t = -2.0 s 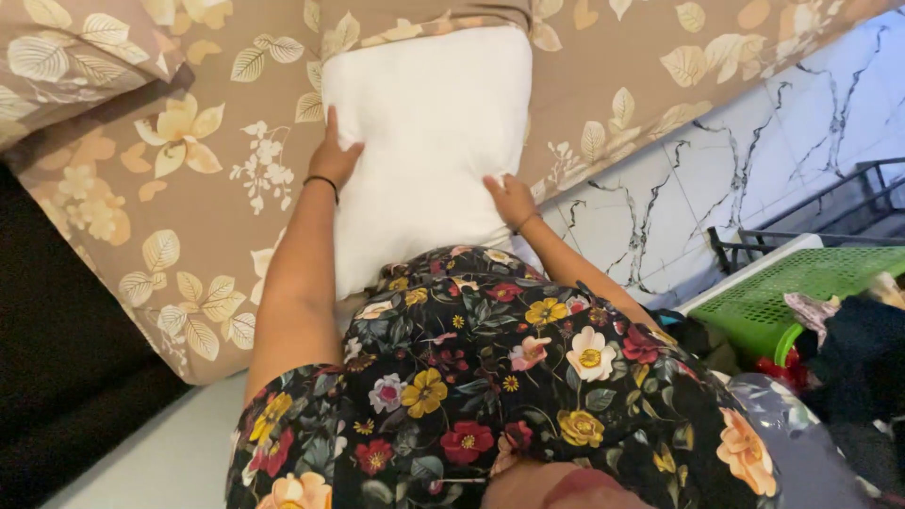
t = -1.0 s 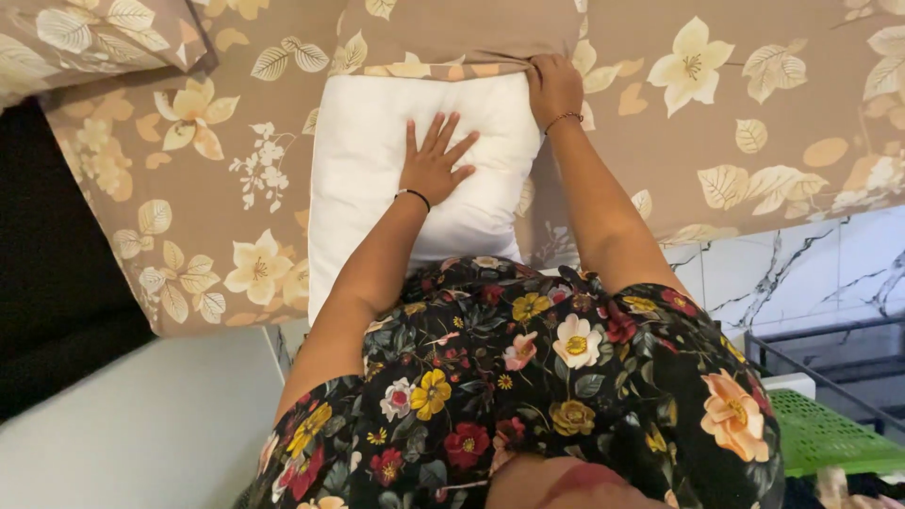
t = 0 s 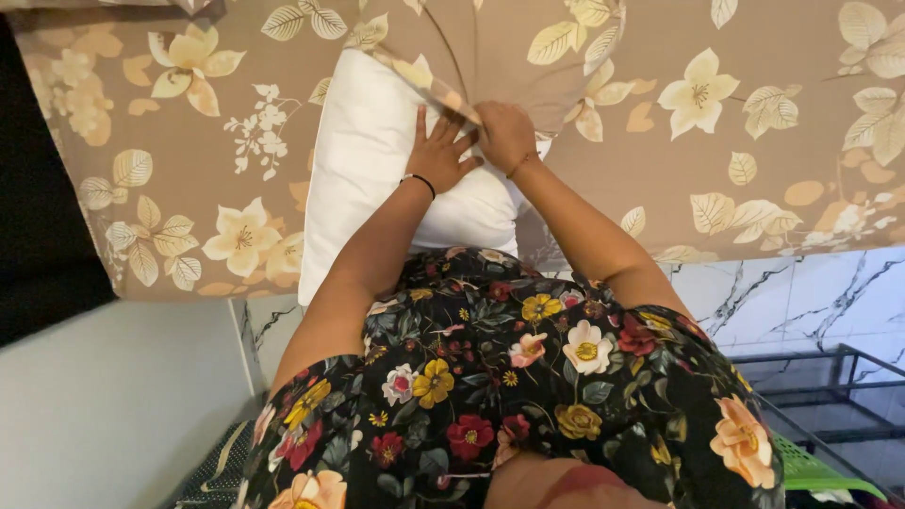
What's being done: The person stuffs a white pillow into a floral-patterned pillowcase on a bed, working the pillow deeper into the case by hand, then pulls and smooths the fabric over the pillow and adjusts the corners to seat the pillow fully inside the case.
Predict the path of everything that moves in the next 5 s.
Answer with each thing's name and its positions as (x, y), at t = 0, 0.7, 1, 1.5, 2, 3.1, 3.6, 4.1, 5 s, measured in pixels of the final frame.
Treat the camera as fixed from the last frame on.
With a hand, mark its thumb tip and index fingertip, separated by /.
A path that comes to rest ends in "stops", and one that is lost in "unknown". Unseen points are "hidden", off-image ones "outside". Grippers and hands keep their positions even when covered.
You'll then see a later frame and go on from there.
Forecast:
white pillow: (399, 163) (413, 176) (421, 191) (416, 180) (417, 178) (486, 173) (477, 168) (457, 176) (474, 172)
brown floral pillowcase: (488, 49) (518, 15) (486, 29) (469, 47) (480, 57) (418, 26) (443, 10) (428, 28) (477, 59)
left hand: (481, 161)/(480, 127) (441, 147)/(426, 110) (434, 154)/(413, 117) (418, 145)/(402, 110) (411, 143)/(393, 106) (413, 88)/(409, 64) (412, 76)/(407, 65) (411, 105)/(414, 90) (411, 151)/(406, 125)
right hand: (483, 121)/(478, 106) (399, 44)/(403, 39) (395, 121)/(392, 114) (502, 132)/(505, 126) (515, 164)/(523, 168) (467, 127)/(471, 124) (503, 58)/(504, 50) (490, 111)/(484, 100) (506, 171)/(516, 151)

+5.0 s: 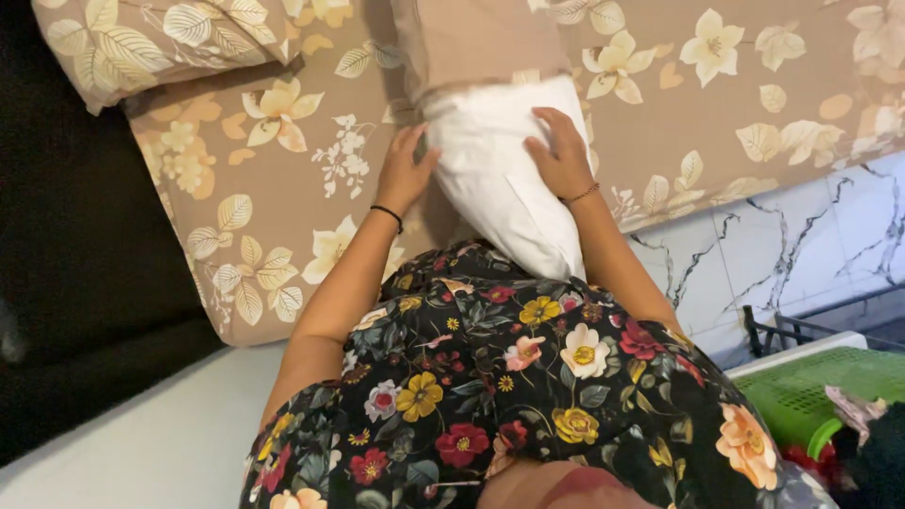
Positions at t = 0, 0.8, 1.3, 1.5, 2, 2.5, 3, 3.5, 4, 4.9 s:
white pillow: (498, 153) (445, 157) (496, 175) (501, 169) (525, 182) (523, 193) (516, 185) stops
brown floral pillowcase: (478, 40) (398, 48) (464, 61) (462, 54) (484, 55) (507, 54) (485, 44) (474, 39) (483, 42) (483, 47)
left hand: (432, 148)/(421, 124) (381, 198)/(367, 185) (445, 220)/(417, 189) (443, 202)/(410, 167) (553, 166)/(542, 123) (541, 168)/(530, 140) (541, 148)/(513, 107) (537, 130)/(521, 85) stops
right hand: (530, 143)/(536, 121) (531, 154)/(532, 145) (597, 180)/(600, 173) (619, 153)/(617, 148) (575, 70)/(567, 58) (603, 135)/(595, 131) outside outside outside outside

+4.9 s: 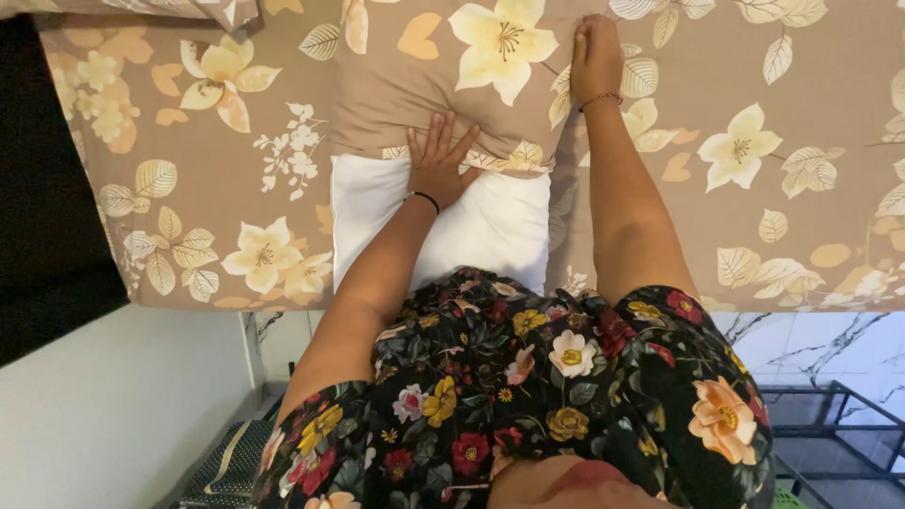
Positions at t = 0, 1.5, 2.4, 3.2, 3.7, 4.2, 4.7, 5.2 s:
brown floral pillowcase: (452, 78) (450, 82) (452, 71) (464, 38) (467, 41) (435, 60) (435, 72) (427, 96)
left hand: (481, 170)/(475, 125) (481, 171)/(472, 128) (482, 167)/(474, 123) (371, 12)/outside (350, 17)/(352, 15) (349, 134)/(350, 131) (376, 107)/(358, 79) (381, 115)/(379, 110)
right hand: (579, 34)/(582, 25) (560, 65)/(560, 68) (487, 62)/(491, 63) (500, 106)/(526, 65) (501, 111)/(523, 70) (498, 117)/(506, 78) (491, 106)/(496, 92) (479, 155)/(482, 157)

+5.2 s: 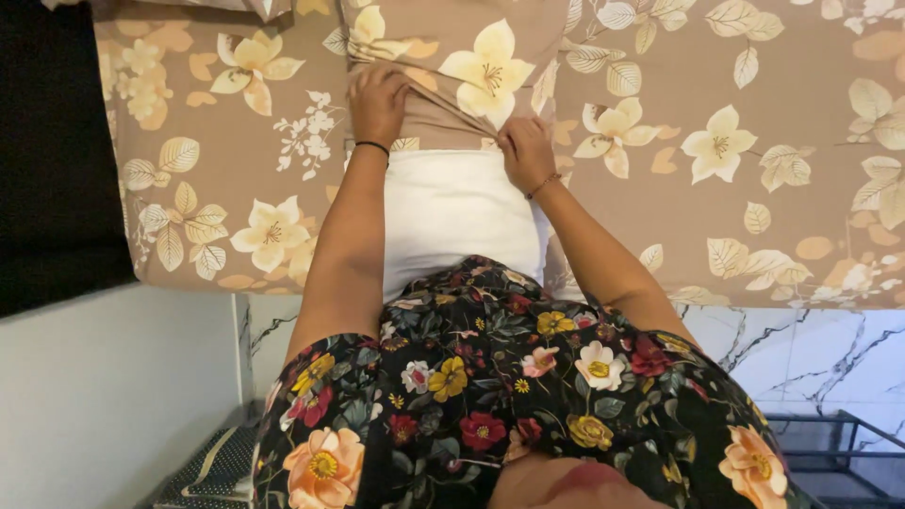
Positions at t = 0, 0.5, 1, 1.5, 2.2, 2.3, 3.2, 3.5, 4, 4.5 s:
white pillow: (452, 195) (462, 197) (462, 193) (450, 200) (417, 224) (422, 231) (424, 153) (422, 158) (421, 165) (417, 182)
brown floral pillowcase: (455, 71) (466, 70) (464, 81) (452, 94) (428, 114) (434, 116) (367, 36) (397, 25) (401, 28) (402, 60)
left hand: (408, 86)/(407, 80) (416, 164)/(416, 161) (424, 166)/(417, 134) (404, 146)/(402, 146) (383, 193)/(378, 186) (381, 199)/(378, 188) (366, 90)/(361, 71) (379, 68)/(369, 57) (395, 74)/(394, 71) (381, 123)/(384, 116)
right hand: (503, 133)/(505, 136) (517, 166)/(520, 166) (504, 163)/(507, 137) (495, 148)/(496, 145) (467, 200)/(475, 197) (476, 212)/(487, 213) (436, 201)/(460, 208) (458, 112)/(459, 98) (468, 73)/(469, 75) (455, 145)/(458, 137)

